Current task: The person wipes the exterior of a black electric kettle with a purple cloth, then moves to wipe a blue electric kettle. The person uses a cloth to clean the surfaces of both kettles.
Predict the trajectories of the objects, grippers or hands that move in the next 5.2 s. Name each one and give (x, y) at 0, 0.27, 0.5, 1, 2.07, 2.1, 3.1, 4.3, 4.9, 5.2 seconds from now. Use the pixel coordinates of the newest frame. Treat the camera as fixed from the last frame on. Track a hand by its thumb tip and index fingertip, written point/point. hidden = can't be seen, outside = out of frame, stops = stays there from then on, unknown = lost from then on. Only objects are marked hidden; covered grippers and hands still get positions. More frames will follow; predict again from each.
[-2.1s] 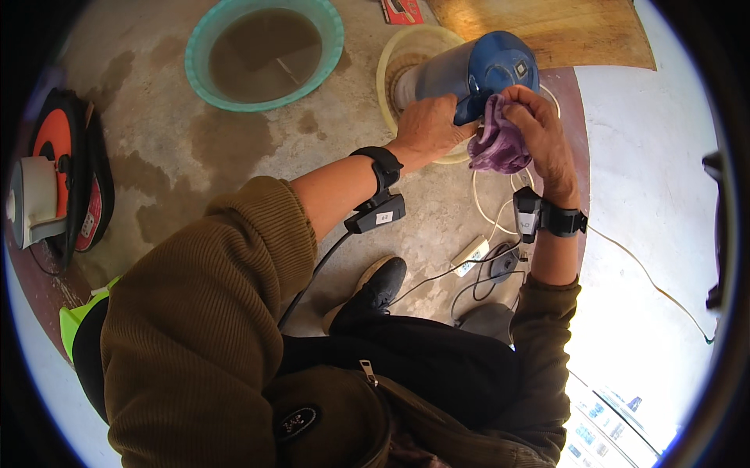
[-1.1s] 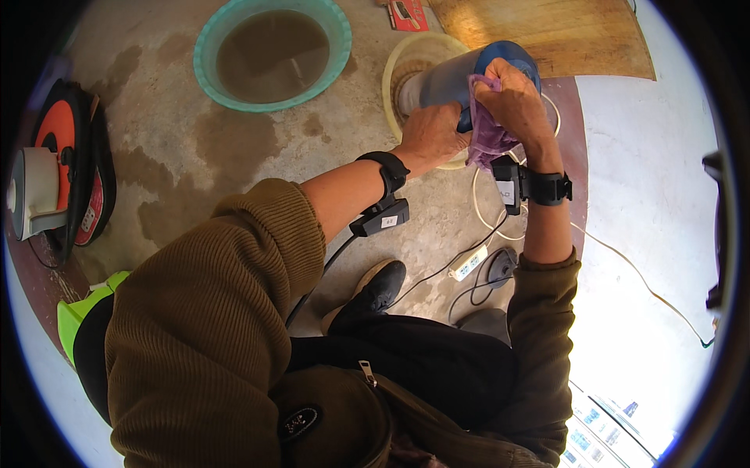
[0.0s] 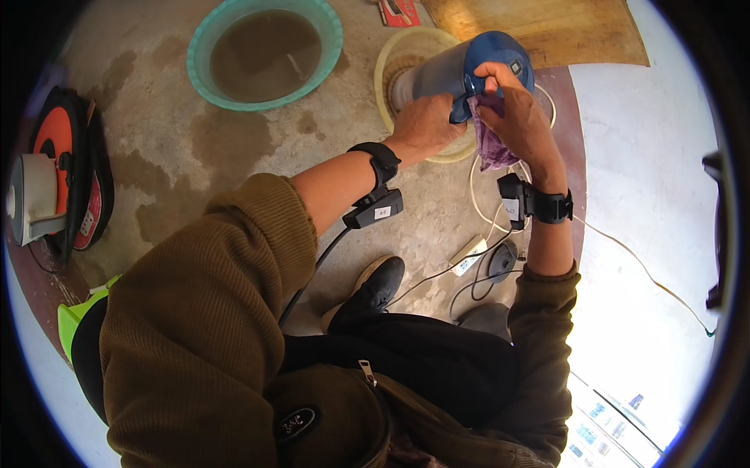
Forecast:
blue electric kettle: (466, 70) (466, 69) (468, 69) (466, 68) (480, 76) (481, 76) (490, 79) stops
purple cloth: (492, 138) (491, 140) (489, 140) (473, 128) (494, 152) (493, 152) (504, 146) (488, 143) (476, 140) (506, 124)
left hand: (464, 124)/(449, 117) (461, 123)/(449, 116) (466, 117)/(446, 115) (461, 124)/(446, 116) (458, 127)/(446, 117) (458, 127)/(446, 117) (472, 102)/(445, 126) (472, 103)/(444, 125) (467, 99)/(440, 121) (464, 101)/(438, 124)
right hand: (482, 105)/(480, 73) (488, 115)/(481, 76) (483, 109)/(480, 76) (479, 87)/(483, 77) (502, 124)/(507, 107) (504, 126)/(509, 111) (499, 126)/(521, 120) (487, 114)/(504, 112) (499, 111)/(498, 117) (523, 91)/(519, 101)

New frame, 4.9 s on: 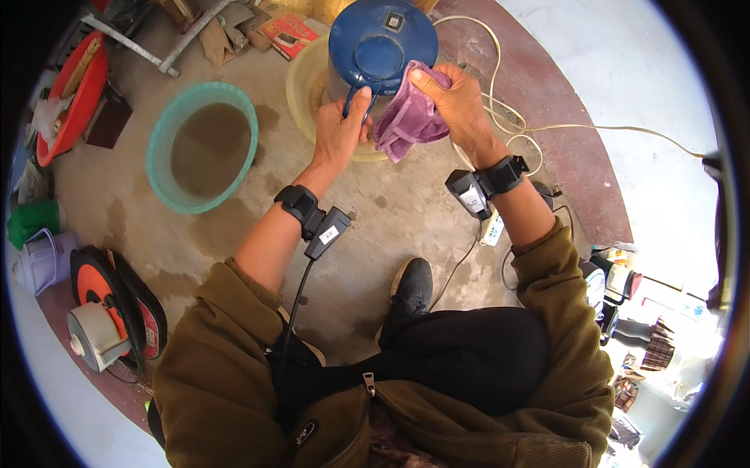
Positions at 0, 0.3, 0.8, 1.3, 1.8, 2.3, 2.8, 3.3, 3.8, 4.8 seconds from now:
purple cloth: (410, 115) (436, 79) (429, 80) (431, 79) (430, 57) (434, 57) (436, 58) (433, 58) (433, 56) (383, 30)
left hand: (369, 87)/(366, 120) (368, 90)/(365, 124) (368, 90)/(367, 123) (362, 76)/(368, 120) (372, 68)/(369, 116) (373, 74)/(372, 122) (362, 72)/(375, 119) (372, 83)/(340, 89) (399, 119)/(378, 60) (367, 112)/(380, 55)
right hand: (410, 74)/(419, 79) (426, 39)/(434, 49) (402, 43)/(429, 39) (412, 47)/(421, 37) (404, 17)/(416, 15) (412, 20)/(423, 18) (415, 22)/(427, 21) (415, 22)/(423, 22) (416, 24)/(422, 20) (376, 25)/(375, 17)

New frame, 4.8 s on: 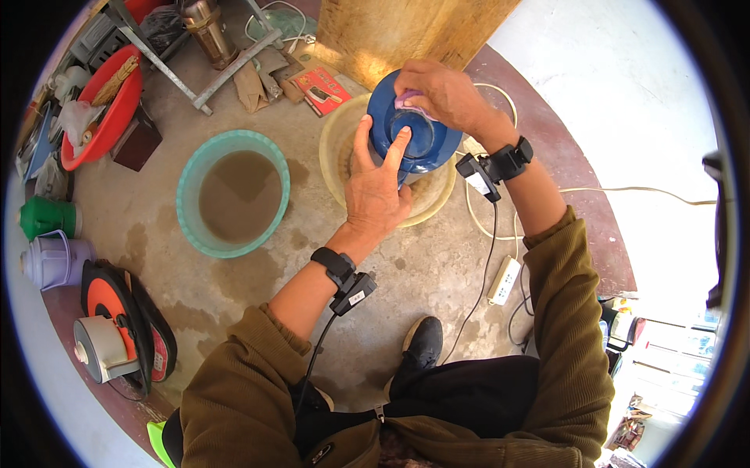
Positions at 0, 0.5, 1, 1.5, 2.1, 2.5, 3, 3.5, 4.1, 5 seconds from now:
purple cloth: (412, 102) (444, 130) (446, 124) (440, 118) (434, 87) (423, 99) (409, 109) (412, 105) (425, 106) (427, 104)
right hand: (407, 97)/(407, 88) (418, 97)/(423, 80) (424, 79)/(435, 53) (425, 85)/(437, 71) (439, 103)/(424, 82) (433, 120)/(408, 101) (424, 125)/(394, 115) (420, 119)/(395, 113) (437, 128)/(417, 105) (440, 125)/(409, 105)

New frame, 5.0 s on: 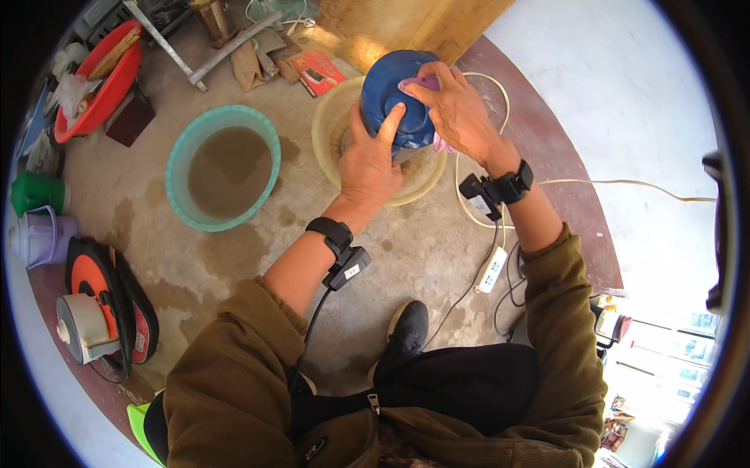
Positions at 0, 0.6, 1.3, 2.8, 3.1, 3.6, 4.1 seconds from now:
purple cloth: (424, 87) (433, 97) (429, 86) (398, 79) (429, 94) (428, 93) (389, 72)
right hand: (435, 108)/(407, 87) (445, 115)/(418, 92) (447, 106)/(415, 83) (410, 87)/(380, 74) (425, 66)/(406, 49) (424, 71)/(407, 47) (403, 99)/(372, 70)

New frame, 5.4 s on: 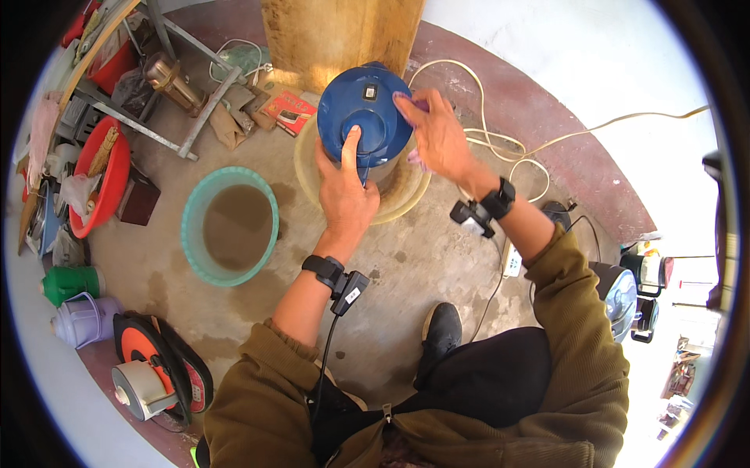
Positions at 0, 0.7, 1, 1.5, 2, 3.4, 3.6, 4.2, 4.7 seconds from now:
blue electric kettle: (366, 118) (362, 119) (361, 119) (371, 118) (372, 131) (373, 131) (375, 129) (378, 131) (382, 132)
purple cloth: (415, 112) (390, 131) (403, 100) (399, 143) (401, 136) (390, 153) (385, 174) (380, 176) (356, 222)
left hand: (361, 179)/(356, 125) (363, 178)/(356, 125) (364, 179)/(356, 124) (355, 178)/(348, 124) (343, 184)/(339, 126) (343, 184)/(343, 125) (346, 182)/(346, 124) (350, 180)/(350, 123) (360, 177)/(350, 124)
right hand: (423, 126)/(397, 96) (411, 141)/(380, 126) (405, 121)/(385, 95) (391, 159)/(384, 128) (404, 103)/(387, 83) (382, 126)/(371, 119) (381, 154)/(373, 143) (378, 170)/(372, 158) (362, 222)/(358, 191)

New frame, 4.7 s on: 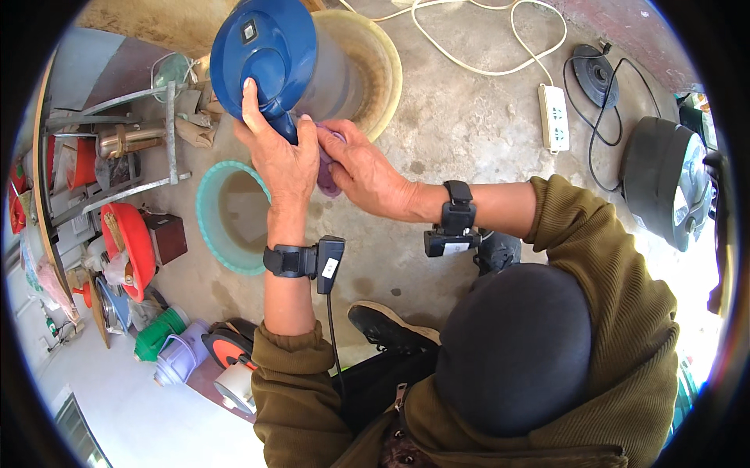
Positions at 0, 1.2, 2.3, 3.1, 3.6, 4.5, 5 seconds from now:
blue electric kettle: (281, 63) (263, 68) (309, 58) (315, 41) (313, 41) (314, 45) (313, 39)
purple cloth: (328, 166) hidden (454, 24) (402, 43) (368, 42) outside outside
left hand: (303, 118)/(246, 79) (306, 121)/(248, 87) (383, 155)/(386, 155) (331, 128)/(348, 84) (317, 136)/(300, 57) (313, 116)/(301, 55) (313, 117)/(301, 57)
right hand: (337, 161)/(311, 133) (337, 150)/(337, 126) (408, 21)/outside (398, 34)/(404, 8) (370, 66)/(363, 18) (397, 14)/outside outside

